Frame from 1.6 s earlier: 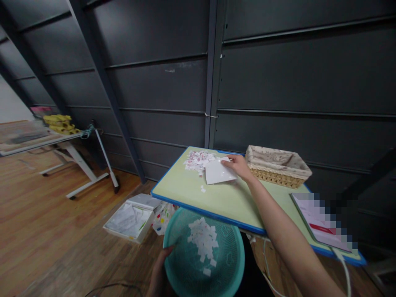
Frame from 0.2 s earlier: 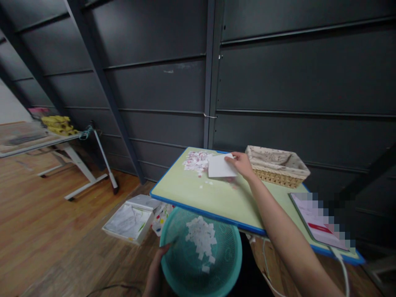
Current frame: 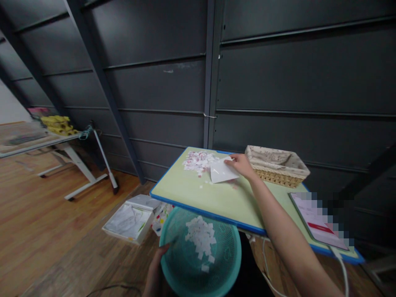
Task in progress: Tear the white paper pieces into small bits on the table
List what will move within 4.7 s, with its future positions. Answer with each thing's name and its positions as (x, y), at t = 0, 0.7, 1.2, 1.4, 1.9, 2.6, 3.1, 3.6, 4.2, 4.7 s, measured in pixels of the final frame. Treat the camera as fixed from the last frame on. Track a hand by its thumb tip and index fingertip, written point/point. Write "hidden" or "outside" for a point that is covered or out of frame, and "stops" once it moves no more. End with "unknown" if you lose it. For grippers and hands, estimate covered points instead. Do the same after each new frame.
white plastic scraper: (223, 171) (222, 170) (222, 175) (221, 175) (215, 174) (208, 190) (215, 173) (213, 166) (218, 167) (219, 168)
small white paper scrap: hidden (211, 186) (209, 191) (209, 192) (207, 193) (198, 214) hidden hidden hidden hidden
right hand: (226, 161)/(226, 164) (226, 161)/(225, 164) (224, 164)/(224, 167) (223, 166)/(224, 168) (218, 165)/(218, 167) (210, 177)/(209, 178) (218, 165)/(219, 167) (218, 161)/(216, 160) (223, 160)/(223, 159) (224, 161)/(223, 161)

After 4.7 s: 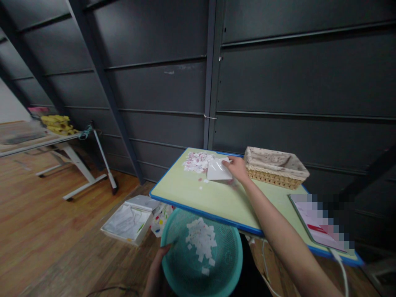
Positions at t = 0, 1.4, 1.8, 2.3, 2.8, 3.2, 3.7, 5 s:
white plastic scraper: (218, 169) (213, 175) (213, 175) (212, 175) (212, 176) (213, 176) (213, 175) (213, 184)
small white paper scrap: (206, 181) (198, 187) (198, 186) (198, 188) (198, 190) (199, 190) (201, 187) (201, 211)
right hand: (224, 162)/(223, 162) (218, 166)/(216, 166) (217, 167)/(216, 166) (215, 167)/(214, 167) (214, 168)/(214, 168) (216, 168)/(215, 168) (216, 166)/(215, 168) (214, 174)/(213, 174)

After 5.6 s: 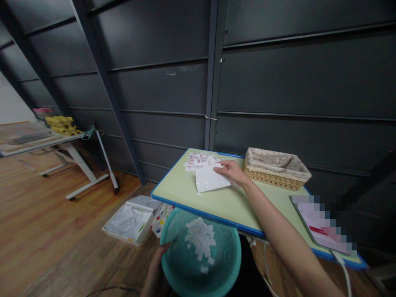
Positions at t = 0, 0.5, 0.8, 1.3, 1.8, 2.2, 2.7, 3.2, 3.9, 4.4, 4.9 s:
white plastic scraper: (212, 179) (214, 185) (215, 187) (219, 165) (210, 166) (208, 167) (207, 169) stops
left hand: (173, 241)/(178, 235) (173, 242)/(178, 237) (173, 242)/(178, 235) (173, 242)/(177, 236) (173, 242)/(177, 238) (172, 241)/(180, 240) (172, 243)/(178, 240) (174, 242)/(177, 241) (172, 242)/(175, 244) (179, 243)/(175, 243) (178, 244)/(175, 239)
right hand: (214, 170)/(214, 171) (215, 175)/(216, 176) (216, 177)/(217, 178) (224, 159)/(225, 160) (216, 163)/(214, 162) (214, 164)/(213, 163) (213, 166)/(211, 164) stops

